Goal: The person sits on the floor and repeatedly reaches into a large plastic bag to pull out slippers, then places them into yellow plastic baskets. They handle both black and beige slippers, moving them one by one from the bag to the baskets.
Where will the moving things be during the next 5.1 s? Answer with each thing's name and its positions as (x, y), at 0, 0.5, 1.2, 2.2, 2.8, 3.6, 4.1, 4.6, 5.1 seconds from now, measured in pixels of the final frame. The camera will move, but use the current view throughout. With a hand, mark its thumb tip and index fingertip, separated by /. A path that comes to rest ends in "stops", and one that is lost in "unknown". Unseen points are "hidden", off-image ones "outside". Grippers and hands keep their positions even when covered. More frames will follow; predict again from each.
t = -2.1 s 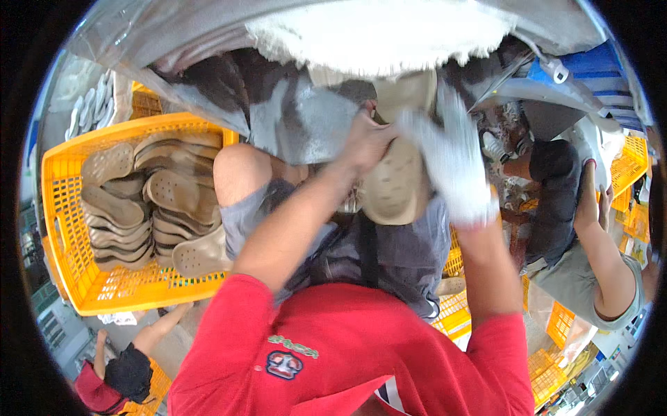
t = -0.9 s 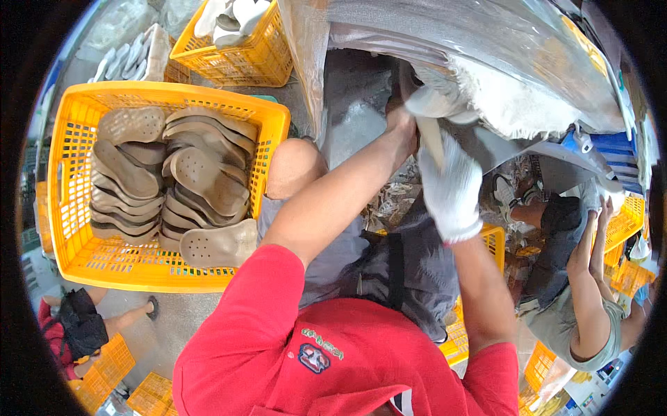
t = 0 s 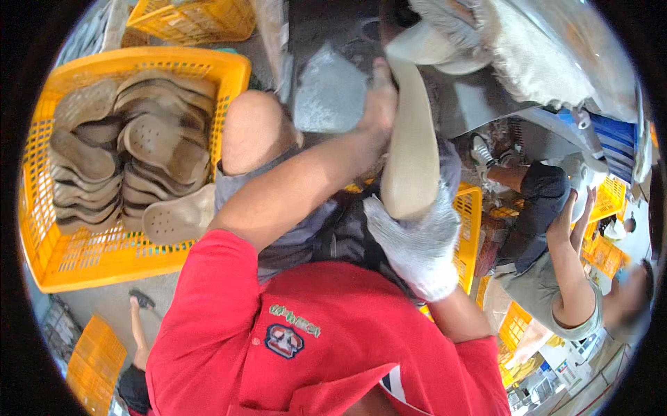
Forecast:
beige slipper sole: (411, 140) (405, 124) hidden hidden hidden hidden hidden hidden hidden
beige slipper sole: (165, 149) (165, 149) (116, 142) (413, 136) (422, 130) (414, 114) (405, 144) (416, 121) (417, 127)
left hand: (376, 54)/(413, 79) (371, 57)/(410, 70) (90, 154)/(85, 160) (427, 125)/(416, 110) (427, 120)/(413, 118) (393, 52)/(411, 63) (384, 48)/(414, 67) (384, 35)/(422, 61) (403, 51)/(446, 75)
right hand: (373, 188)/(409, 147) (389, 160)/(400, 138) (456, 224)/(469, 203) (462, 96)/(471, 83) (474, 101)/(474, 88) (411, 132)/(422, 130) (381, 167)/(391, 114) (381, 160)/(415, 134) (400, 179)/(432, 139)

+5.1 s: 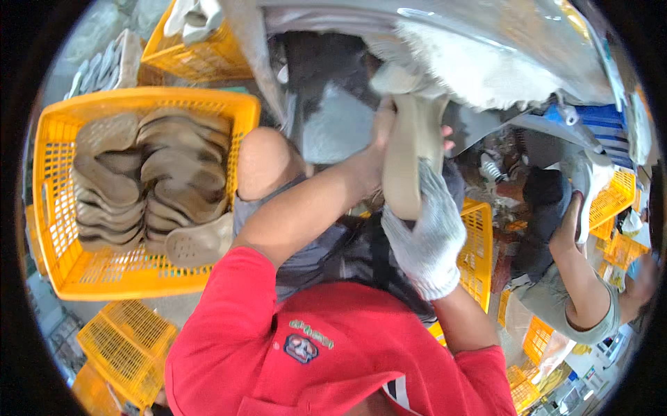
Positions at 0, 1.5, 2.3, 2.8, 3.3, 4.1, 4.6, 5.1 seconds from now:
beige slipper sole: (201, 242) (206, 246) (455, 216) (430, 112) (481, 116) (412, 171) (399, 109) (403, 157)
left hand: (392, 80)/(435, 98) (239, 184)/(228, 167) (419, 183)/(402, 149) (405, 86)/(391, 89) (445, 82)/(445, 79) (406, 110)/(435, 124) (370, 86)/(398, 90) (382, 82)/(411, 96)
right hand: (396, 200)/(421, 160) (473, 270)/(480, 264) (482, 239)/(497, 218) (461, 121)/(462, 111) (471, 131)/(494, 115) (427, 198)/(432, 178) (387, 122)/(397, 114) (372, 184)/(388, 144)

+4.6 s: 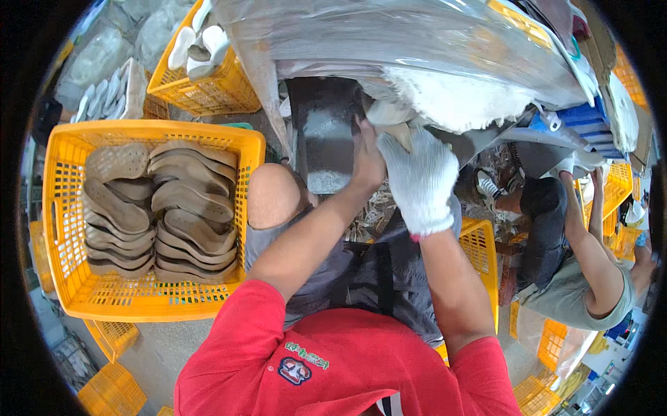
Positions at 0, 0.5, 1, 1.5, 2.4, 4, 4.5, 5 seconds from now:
beige slipper sole: (396, 137) (406, 182) (400, 171) (481, 217) (311, 263) hidden hidden hidden
beige slipper sole: hidden hidden hidden hidden (167, 236) (191, 211) stops
beige slipper sole: hidden hidden hidden hidden hidden (450, 184) (395, 170) (406, 192)
left hand: (368, 117)/(395, 118) (379, 112)/(407, 123) (360, 123)/(400, 129) (303, 187)/(283, 173) (97, 226)/(105, 219) (448, 139)/(439, 137) (371, 111)/(397, 120) (372, 128)/(400, 137)
right hand: (386, 150)/(395, 142) (376, 209)/(389, 171) (378, 193)/(382, 166) (467, 267)/(478, 251) (391, 256)/(390, 228) (460, 150)/(472, 131) (396, 203)/(403, 190) (386, 162)/(384, 151)

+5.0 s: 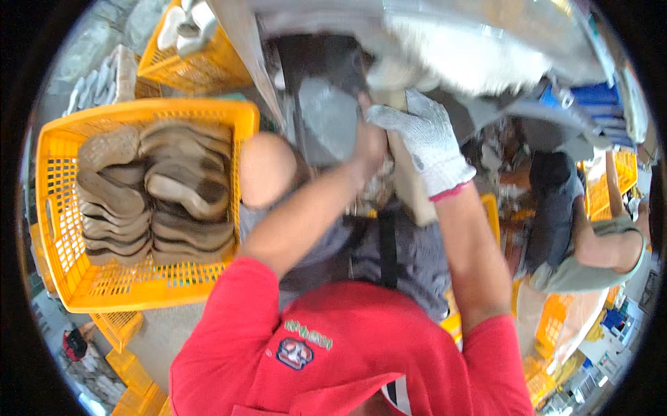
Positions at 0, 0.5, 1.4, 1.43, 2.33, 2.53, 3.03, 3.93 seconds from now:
beige slipper sole: (185, 189) (185, 189) (185, 189) (185, 189) (493, 149) (423, 102) (469, 101) (396, 160)
beige slipper sole: (406, 161) (402, 156) (467, 173) (477, 188) hidden hidden hidden hidden
left hand: (370, 95)/(400, 105) (364, 86)/(396, 95) (309, 130)/(299, 121) (279, 141)/(262, 130) (445, 89)/(460, 94) (404, 93)/(371, 89) (444, 73)/(448, 92) (370, 117)/(404, 136)
right hand: (385, 129)/(382, 118) (370, 190)/(395, 157) (449, 231)/(464, 194) (458, 236)/(479, 202) (500, 191)/(530, 170) (472, 106)/(473, 106) (484, 119)/(508, 105) (398, 236)/(403, 203)

